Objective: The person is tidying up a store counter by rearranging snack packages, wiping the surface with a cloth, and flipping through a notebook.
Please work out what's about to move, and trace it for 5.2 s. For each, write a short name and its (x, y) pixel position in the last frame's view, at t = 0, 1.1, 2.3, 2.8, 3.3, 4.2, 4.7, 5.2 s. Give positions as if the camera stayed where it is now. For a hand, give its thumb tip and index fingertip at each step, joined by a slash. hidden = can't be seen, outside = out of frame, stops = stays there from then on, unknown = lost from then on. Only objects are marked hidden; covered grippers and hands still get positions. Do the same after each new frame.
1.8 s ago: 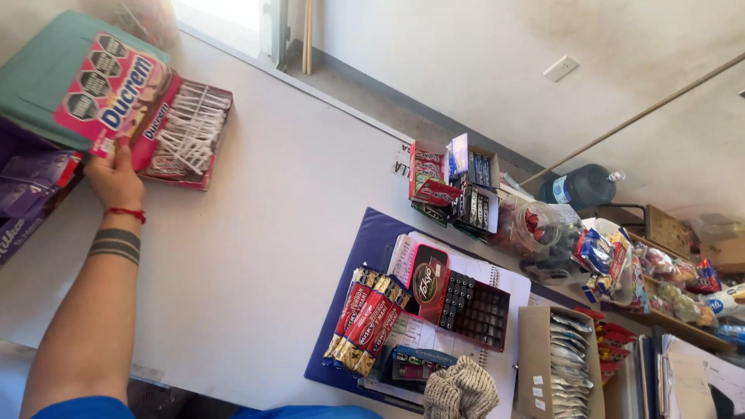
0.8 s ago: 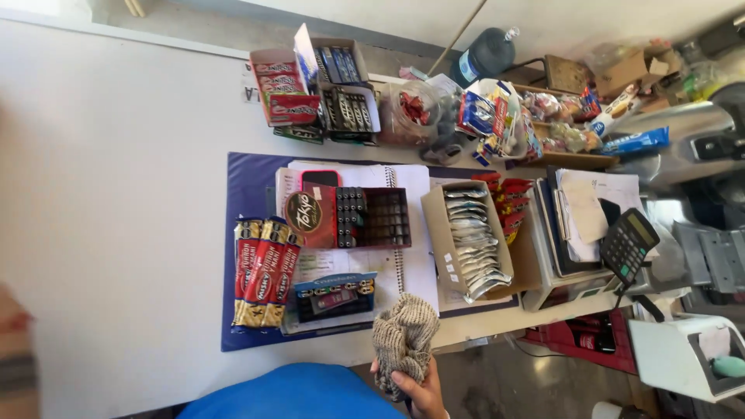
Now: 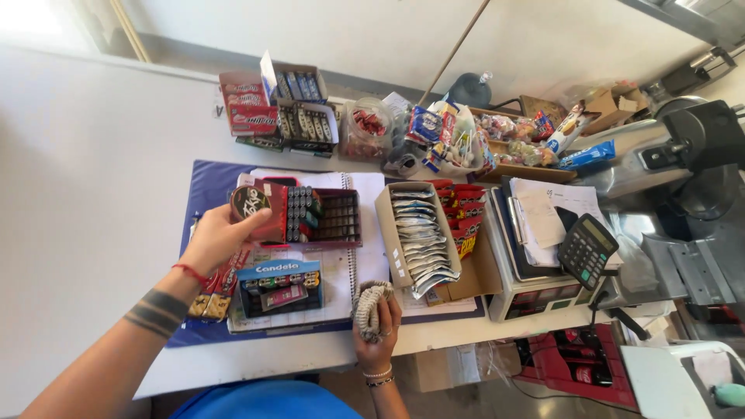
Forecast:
dark red Tokyo lighter display box: (299, 215) (76, 199) hidden hidden outside stops
blue Candela lighter display box: (281, 290) (281, 290) (281, 290) (289, 295) (89, 369) outside hidden hidden
left hand: (268, 214)/(266, 221) (25, 197)/(29, 189) unknown
right hand: (358, 319)/(382, 299) (366, 316)/(390, 300) (361, 323)/(385, 301) (361, 319)/(384, 296) (370, 317)/(391, 295) (374, 323)/(395, 300) (359, 327)/(383, 299) (357, 330)/(380, 302)

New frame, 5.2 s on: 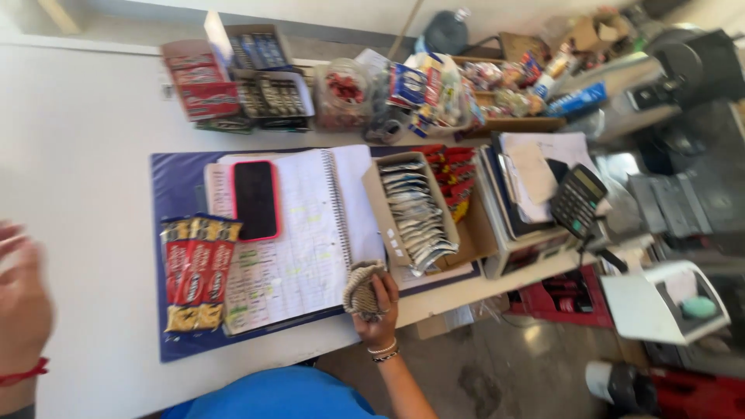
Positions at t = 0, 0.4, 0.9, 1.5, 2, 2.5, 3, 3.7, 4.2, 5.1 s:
cardboard box of silver packets: (411, 214) (411, 214) (414, 225) (185, 205) outside outside outside outside outside outside
striped beige cloth: (364, 290) (362, 294) (358, 294) (374, 285) (378, 280) (381, 276) (379, 276) (378, 278) (381, 281) (375, 287)
left hand: (78, 233)/(57, 213) (354, 234)/(404, 187) (399, 210)/(436, 204) (162, 239)/(182, 149) outside outside outside outside outside outside
right hand: (354, 308)/(375, 277) (353, 313)/(372, 282) (351, 309)/(371, 281) (360, 302)/(382, 273) (363, 297)/(386, 270) (366, 294)/(388, 266) (364, 292)/(387, 265) (364, 297)/(388, 269) (366, 298)/(390, 270) (359, 304)/(383, 275)

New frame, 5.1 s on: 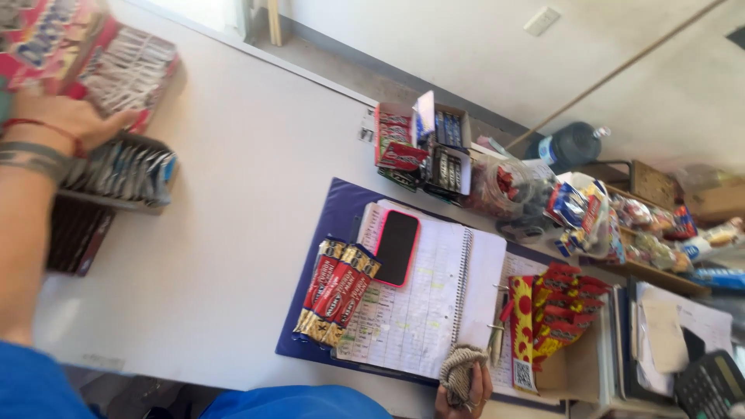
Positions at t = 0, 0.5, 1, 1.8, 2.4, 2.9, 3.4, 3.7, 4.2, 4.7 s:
pink Ducrem display box: (99, 64) (120, 69) stops
box of red and yellow Pipas packets: (556, 329) (556, 329) (556, 329) (556, 321) (563, 318) (421, 332) (249, 337) (232, 313) (172, 308) (290, 223)
striped beige cloth: (462, 374) (462, 371) (459, 369) (488, 382) (469, 378) (451, 384) (450, 345) stops
right hand: (443, 384)/(477, 367) (439, 387)/(473, 367) (438, 383)/(470, 362) (444, 379)/(477, 363) (436, 378)/(461, 354) (425, 366)/(453, 339) (409, 350)/(410, 319) (323, 341)/(343, 303) (261, 319)/(287, 270) (363, 274)/(358, 243)

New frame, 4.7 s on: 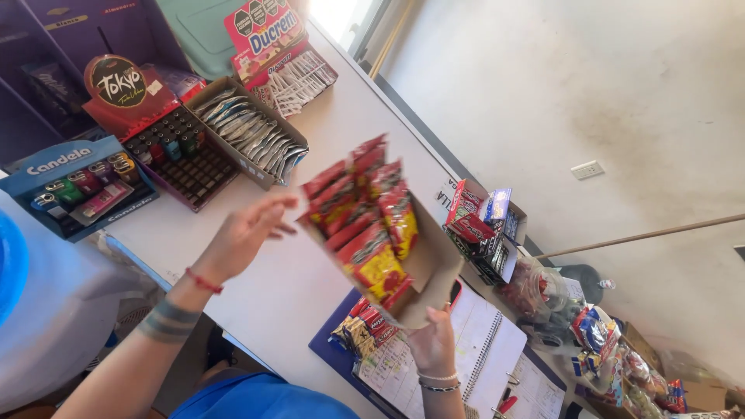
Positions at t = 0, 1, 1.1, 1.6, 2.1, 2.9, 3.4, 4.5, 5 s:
pink Ducrem display box: (283, 61) (283, 61) (283, 61) (284, 64) (307, 57) stops
blue Candela lighter display box: (82, 189) (82, 189) (82, 189) (82, 189) (82, 189) (82, 189) (82, 189) (100, 193) outside
cardboard box of silver packets: (248, 133) (272, 273) (271, 282) (271, 279) (271, 279) (271, 279) (271, 279) (266, 280) (207, 269)
box of red and yellow Pipas packets: (382, 239) (381, 209) (358, 195) (342, 196) (346, 194) (269, 129) (267, 135) (266, 125) (266, 125)
left hand: (282, 210)/(291, 196) (262, 320)/(264, 327) (273, 339)/(271, 333) (251, 80)/(247, 94) (270, 68)/(269, 82) (236, 76)/(231, 56) (262, 60)/(260, 39) (123, 238)/(53, 209) (35, 342)/outside
right hand: (425, 307)/(429, 280) (422, 272)/(430, 251) (406, 256)/(415, 230) (389, 251)/(407, 220) (390, 252)/(411, 225) (314, 179)/(330, 168) (331, 219)/(337, 200) (258, 347)/(302, 263) (213, 337)/(241, 253)

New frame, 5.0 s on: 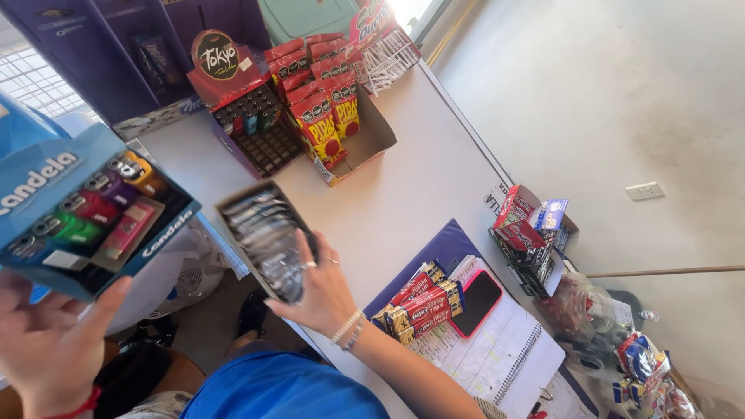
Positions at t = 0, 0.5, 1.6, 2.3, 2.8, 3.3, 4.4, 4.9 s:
dark red Tokyo lighter display box: (241, 105) (241, 105) (235, 105) (203, 192) (203, 192) (187, 158) (171, 114) hidden
blue Candela lighter display box: (93, 215) (89, 248) (263, 178) (244, 267) (243, 270) (239, 241) (226, 196) (225, 197)
cardboard box of silver packets: (268, 241) (243, 237) (354, 242) (311, 226) (274, 178) (263, 144) (273, 145) (273, 145)
left hand: (126, 285)/(53, 251) (124, 306)/(50, 283) (250, 221)/(227, 178) (226, 311)/(198, 267) (227, 312)/(199, 268) (222, 280)/(193, 239) (227, 230)/(179, 195) (190, 226)/(168, 266)
right hand: (266, 304)/(299, 230) (251, 296)/(275, 231) (344, 296)/(379, 241) (312, 279)/(337, 228) (288, 200)/(292, 171) (297, 197)/(286, 172) (256, 264)/(250, 221) (318, 336)/(313, 304)

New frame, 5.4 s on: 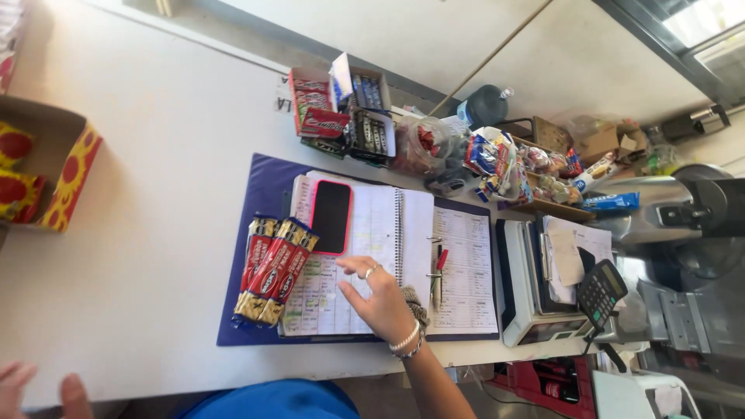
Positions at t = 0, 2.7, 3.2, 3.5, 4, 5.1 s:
pink Ducrem display box: (8, 41) (8, 41) (8, 41) (8, 41) outside outside
blue Menthoplus candy box: (360, 88) (324, 76) (145, 66) (134, 63) (189, 83) (192, 85)
left hand: (68, 373)/(31, 370) (143, 338)/(142, 332) (138, 339)/(135, 333) (139, 333)/(133, 326) outside outside
right hand: (340, 283)/(336, 263) (313, 83)/(320, 89) (163, 104)/(167, 104) (158, 98)/(164, 97) (205, 113)/(207, 112) outside/(19, 112)

